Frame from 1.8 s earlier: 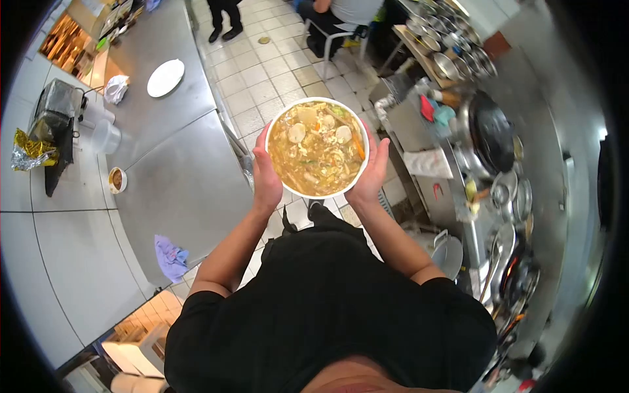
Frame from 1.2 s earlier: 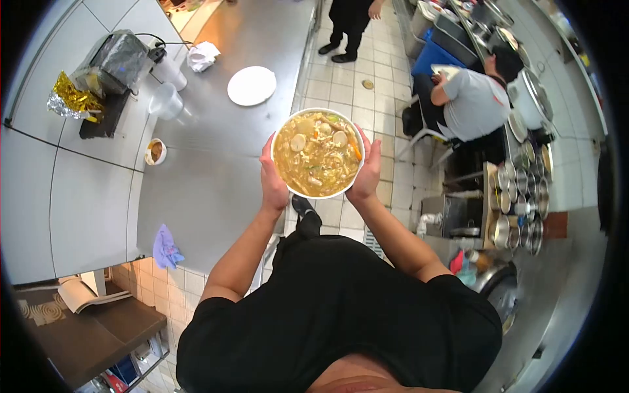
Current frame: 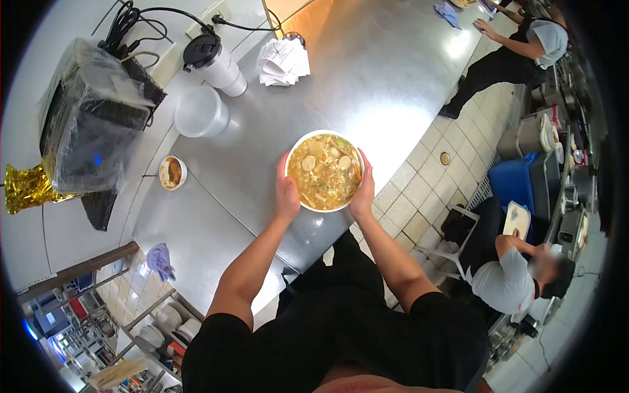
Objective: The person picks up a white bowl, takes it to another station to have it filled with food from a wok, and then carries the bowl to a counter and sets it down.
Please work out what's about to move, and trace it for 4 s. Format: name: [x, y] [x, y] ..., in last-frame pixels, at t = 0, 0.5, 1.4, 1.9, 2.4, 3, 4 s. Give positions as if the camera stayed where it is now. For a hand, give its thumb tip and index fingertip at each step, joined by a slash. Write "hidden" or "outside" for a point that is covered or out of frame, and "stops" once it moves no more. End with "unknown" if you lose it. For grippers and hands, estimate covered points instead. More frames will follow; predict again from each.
white bowl of soup: [324, 171] [330, 159] [343, 136] [374, 85] [399, 51] [401, 46] [401, 46]
white plate: hidden hidden hidden [369, 93] [395, 59] stops
left hand: [288, 179]/[289, 153] [279, 161]/[282, 153] [306, 155]/[309, 149] [342, 105]/[345, 102] [371, 67]/[372, 68] [300, 137]/[292, 131] [270, 158]/[249, 151]
right hand: [370, 168]/[358, 152] [378, 155]/[372, 145] [375, 142]/[372, 139] [400, 94]/[397, 93] [421, 62]/[417, 61] [399, 110]/[404, 109] [385, 116]/[393, 113]

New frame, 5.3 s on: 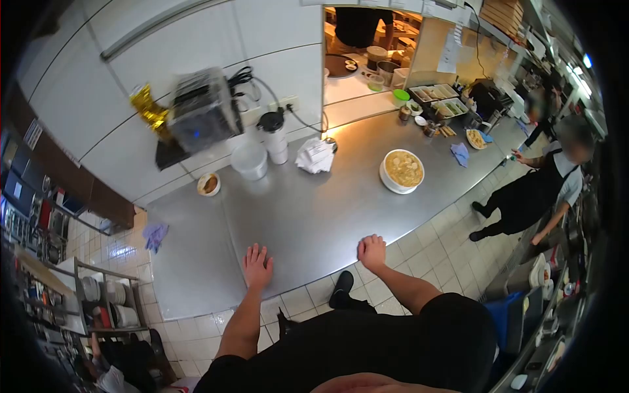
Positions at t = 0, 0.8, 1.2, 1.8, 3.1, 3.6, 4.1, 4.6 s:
left hand: [270, 260]/[263, 248] [228, 314]/[224, 304] [211, 310]/[208, 300] [216, 299]/[206, 280] [223, 264]/[205, 255] [215, 276]/[202, 263] [162, 315]/[157, 305] [165, 328]/[164, 318]
right hand: [361, 243]/[364, 242] [299, 270]/[305, 268] [281, 273]/[286, 272] [273, 271]/[277, 270] [280, 121]/[290, 108] [236, 261]/[225, 246] [177, 293]/[182, 272] [169, 301]/[178, 283]

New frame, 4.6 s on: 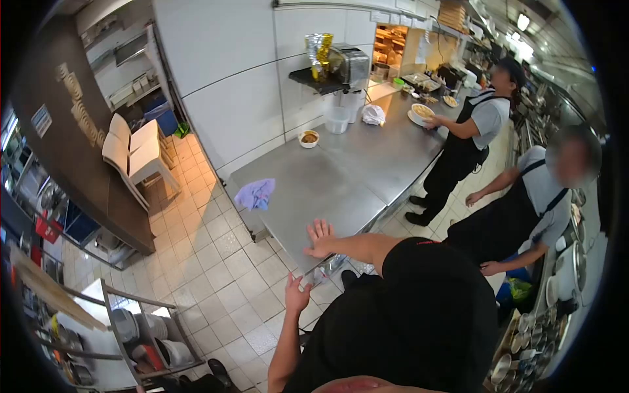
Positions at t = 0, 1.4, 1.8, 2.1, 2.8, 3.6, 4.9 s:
left hand: [310, 284]/[301, 276] [329, 221]/[307, 209] [331, 207]/[305, 201] [332, 208]/[305, 202] [332, 207]/[305, 203] [321, 202]/[302, 205] unknown
right hand: [304, 251]/[310, 226] [372, 186]/[372, 184] [379, 125]/[379, 122] [374, 47]/[378, 37] [370, 32]/[376, 23] [382, 159]/[382, 158] [376, 170]/[378, 170]

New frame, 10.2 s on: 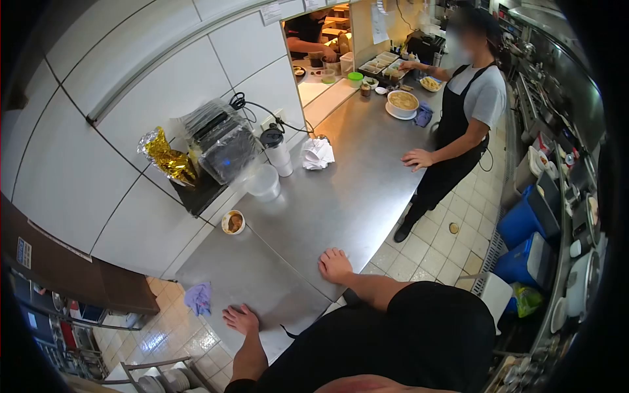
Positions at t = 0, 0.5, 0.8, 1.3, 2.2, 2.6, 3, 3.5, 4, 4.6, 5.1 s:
left hand: [243, 305]/[227, 308] [242, 305]/[227, 308] [242, 305]/[227, 307] [243, 306]/[228, 308] [244, 306]/[231, 309] [247, 306]/[235, 309] [247, 308]/[235, 310] [249, 307]/[236, 310] [251, 305]/[240, 308] stops
right hand: [321, 264]/[323, 260] [319, 263]/[321, 259] [319, 263]/[321, 258] [321, 264]/[323, 259] [324, 263]/[327, 259] [320, 264]/[325, 260] [319, 266]/[326, 264] [368, 228]/[376, 228] [377, 221]/[382, 220] stops

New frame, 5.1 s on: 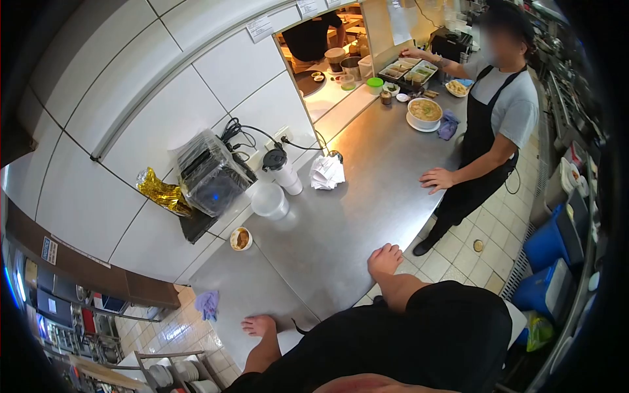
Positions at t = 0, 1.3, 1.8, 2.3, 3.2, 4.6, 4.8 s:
right hand: [381, 250]/[386, 249] [380, 251]/[386, 249] [380, 251]/[386, 249] [379, 251]/[386, 249] [379, 252]/[385, 250] [359, 236]/[365, 225] [371, 243]/[381, 228]

